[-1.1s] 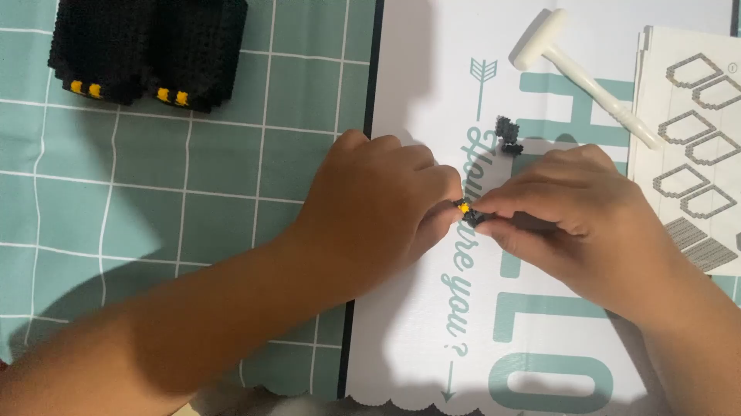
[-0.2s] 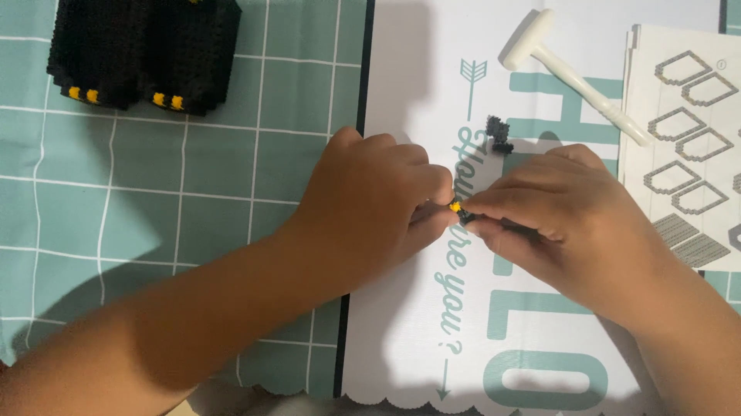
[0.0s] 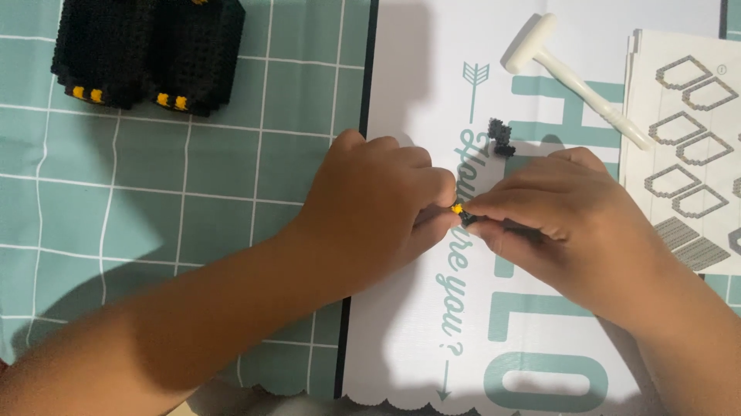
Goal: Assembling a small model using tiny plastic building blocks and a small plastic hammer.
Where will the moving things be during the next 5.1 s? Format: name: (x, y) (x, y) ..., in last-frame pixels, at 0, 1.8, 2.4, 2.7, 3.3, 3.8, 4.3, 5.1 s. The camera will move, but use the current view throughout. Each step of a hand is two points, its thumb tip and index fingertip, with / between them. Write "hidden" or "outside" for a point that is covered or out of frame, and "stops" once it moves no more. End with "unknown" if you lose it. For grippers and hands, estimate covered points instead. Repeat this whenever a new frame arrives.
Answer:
small white plastic hammer: (575, 83) (541, 167) (534, 165) (589, 53) (595, 69) stops
small black and yellow block assembly: (457, 209) (442, 187) (442, 191) (441, 191) (460, 181) (446, 194) (447, 193) (440, 197)
tiny black building block: (468, 218) (448, 196) (471, 175) (471, 175) (467, 177) (464, 179) (497, 166) (500, 198)
left hand: (451, 219)/(430, 215) (448, 211)/(439, 180) (445, 210)/(435, 188) (425, 201)/(435, 183) (429, 203)/(450, 169) (436, 199)/(428, 189) (435, 201)/(427, 192) (441, 213)/(427, 187)
right hand: (476, 228)/(475, 221) (595, 154)/(590, 145) (592, 139)/(588, 137) (615, 113)/(632, 88) (472, 195)/(465, 167) (487, 196)/(472, 179) (518, 183)/(503, 158) (504, 217)/(510, 206)

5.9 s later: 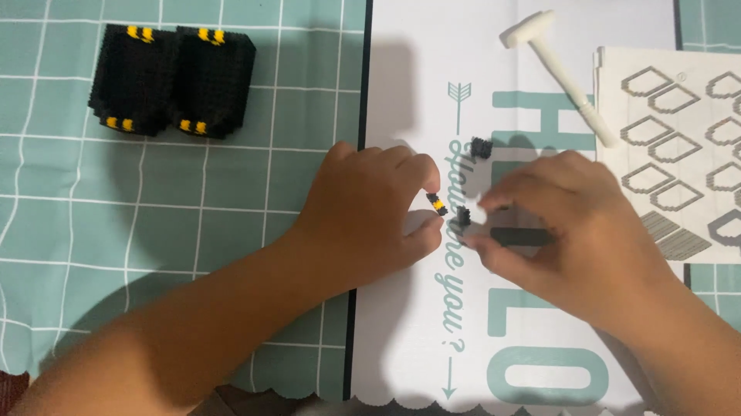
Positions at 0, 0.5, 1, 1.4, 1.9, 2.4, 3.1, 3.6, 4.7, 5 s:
small black and yellow block assembly: (438, 205) (440, 207) (443, 212) (442, 210) (446, 214) (446, 215) (447, 215) (445, 215) (447, 219) (446, 224)
tiny black building block: (463, 216) (484, 218) (485, 225) (470, 225) (467, 224) (457, 223) (457, 224) (453, 226) stops
left hand: (431, 220)/(427, 194) (434, 216)/(431, 197) (439, 219)/(431, 200) (444, 222)/(432, 197) (443, 225)/(437, 206) (446, 228)/(437, 209) (447, 226)/(438, 210) (435, 233)/(439, 211) (429, 240)/(439, 235) (424, 233)/(437, 236)
right hand: (470, 241)/(484, 211) (489, 220)/(494, 225) (483, 226)/(493, 231) (487, 241)/(476, 213) (476, 238)/(478, 220) (465, 234)/(467, 223) (465, 230)/(468, 220) (462, 235)/(465, 218) (460, 241)/(460, 221) (452, 237)/(450, 222)

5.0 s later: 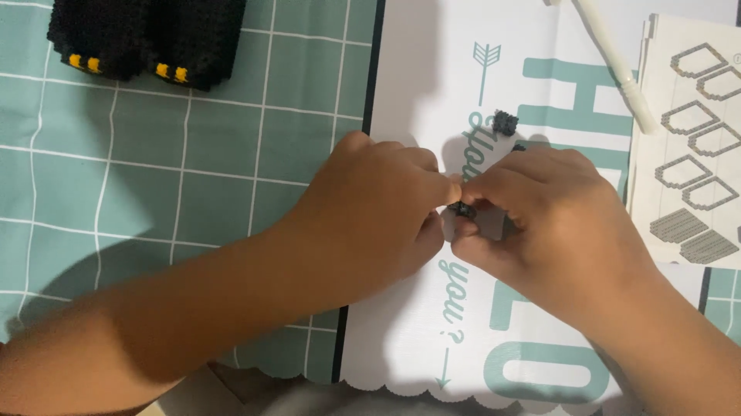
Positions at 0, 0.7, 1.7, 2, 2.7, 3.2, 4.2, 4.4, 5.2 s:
small white plastic hammer: (607, 51) (607, 51) (598, 69) (673, 70) (533, 125) (531, 135) (525, 129) (502, 145) (506, 133)
small black and yellow block assembly: (459, 205) (458, 215) (436, 149) (437, 151) (437, 149) (435, 151) (438, 149) (431, 145) (415, 148)
tiny black building block: (464, 210) (461, 225) (440, 160) (440, 161) (440, 159) (438, 162) (441, 161) (436, 159) (419, 155)
left hand: (434, 213)/(447, 217) (445, 234)/(440, 221) (437, 172)/(429, 155) (437, 173)/(429, 153) (435, 172)/(431, 151) (435, 174)/(431, 151) (426, 179)/(420, 159) (415, 185)/(428, 142) (402, 182)/(381, 135)
right hand: (464, 219)/(464, 203) (572, 181)/(576, 148) (666, 89)/(675, 84) (655, 102)/(643, 93) (570, 116)/(574, 109) (576, 111)/(574, 114) (571, 126)/(576, 112) (567, 120)/(560, 122) (599, 109)/(572, 135)

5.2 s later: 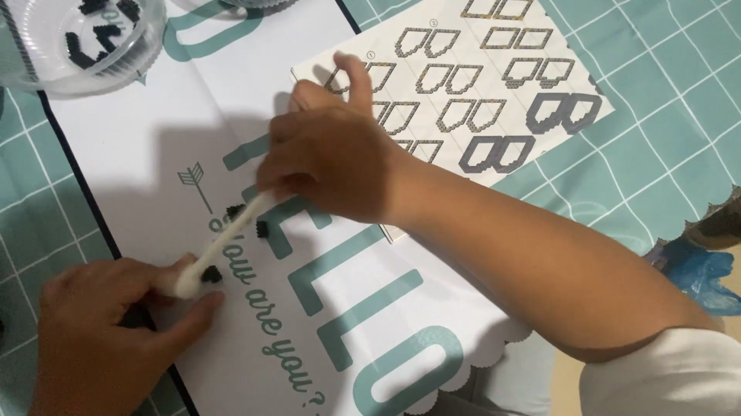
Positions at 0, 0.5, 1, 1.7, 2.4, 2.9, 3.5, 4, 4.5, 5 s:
small white plastic hammer: (226, 237) (238, 145) (248, 146) stops
small black and yellow block assembly: (204, 273) (221, 286) (231, 301) (231, 300) (233, 299) (235, 302) (231, 303) (228, 305) (221, 312) (224, 302)
tiny black building block: (212, 275) (232, 292) (244, 301) (245, 300) (246, 298) (246, 295) (243, 294) (237, 297) (228, 303) (234, 300)
tiny black building block: (263, 229) (263, 229) hidden hidden hidden (279, 250) (273, 250) (275, 250) (278, 260) (270, 271)
left hand: (212, 305)/(159, 289) (223, 305)/(203, 283) (238, 318)/(212, 297) (246, 318)/(217, 287) (243, 318)/(222, 292) (239, 318)/(224, 301) (240, 315)/(227, 285) (234, 313)/(218, 295) (225, 314)/(211, 307) (235, 310)/(218, 297)
right hand: (265, 182)/(263, 211) (268, 162)/(302, 155) (286, 248)/(294, 236) (276, 243)/(277, 230) (288, 225)/(290, 237) (282, 271)/(290, 240) (272, 258)/(279, 245) (277, 263)/(275, 250) (281, 274)/(266, 261) (277, 292)/(265, 277)

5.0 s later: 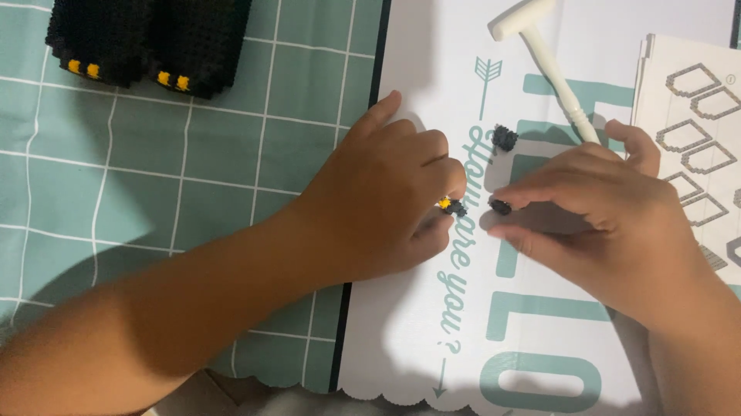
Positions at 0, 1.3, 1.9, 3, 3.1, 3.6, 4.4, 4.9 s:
tiny black building block: (500, 207) (467, 220) stops
right hand: (495, 231)/(510, 212) (474, 236)/(475, 217) (470, 238)/(474, 217) (468, 231)/(471, 219) (471, 233)/(472, 220) (467, 229)/(474, 218) stops

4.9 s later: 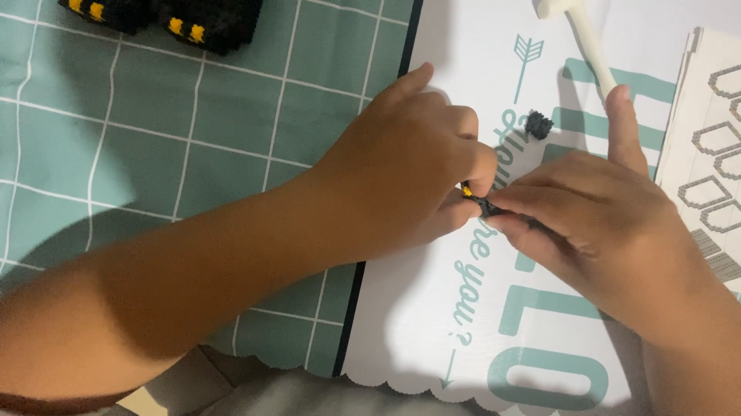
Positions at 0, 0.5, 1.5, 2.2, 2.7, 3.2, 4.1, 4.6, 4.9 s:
small white plastic hammer: (592, 51) (592, 51) (592, 51) (592, 51) (592, 51) (588, 98) (596, 117) (572, 130) (641, 124)
small black and yellow block assembly: (468, 191) (468, 191) (467, 191) (467, 190) (477, 163) (474, 159) (461, 135) stops
tiny black building block: (478, 201) (478, 200) (477, 200) (478, 199) (480, 177) (480, 167) hidden hidden hidden
tiny black building block: (490, 209) (490, 209) (489, 208) (488, 208) (485, 189) (489, 172) (470, 141) stops
left hand: (475, 208)/(476, 194) (476, 207)/(476, 194) (475, 206)/(475, 194) (476, 205)/(473, 195) (483, 218)/(480, 147) (487, 187)/(442, 159) (471, 156)/(422, 139) (467, 171)/(423, 142) (465, 190)/(425, 139)
right hand: (497, 215)/(503, 203) (497, 220)/(504, 206) (495, 216)/(503, 203) (497, 216)/(502, 203) (619, 138)/(654, 93) (655, 124)/(661, 112) (633, 132)/(638, 129) (633, 125)/(632, 122) (636, 123)/(637, 118)

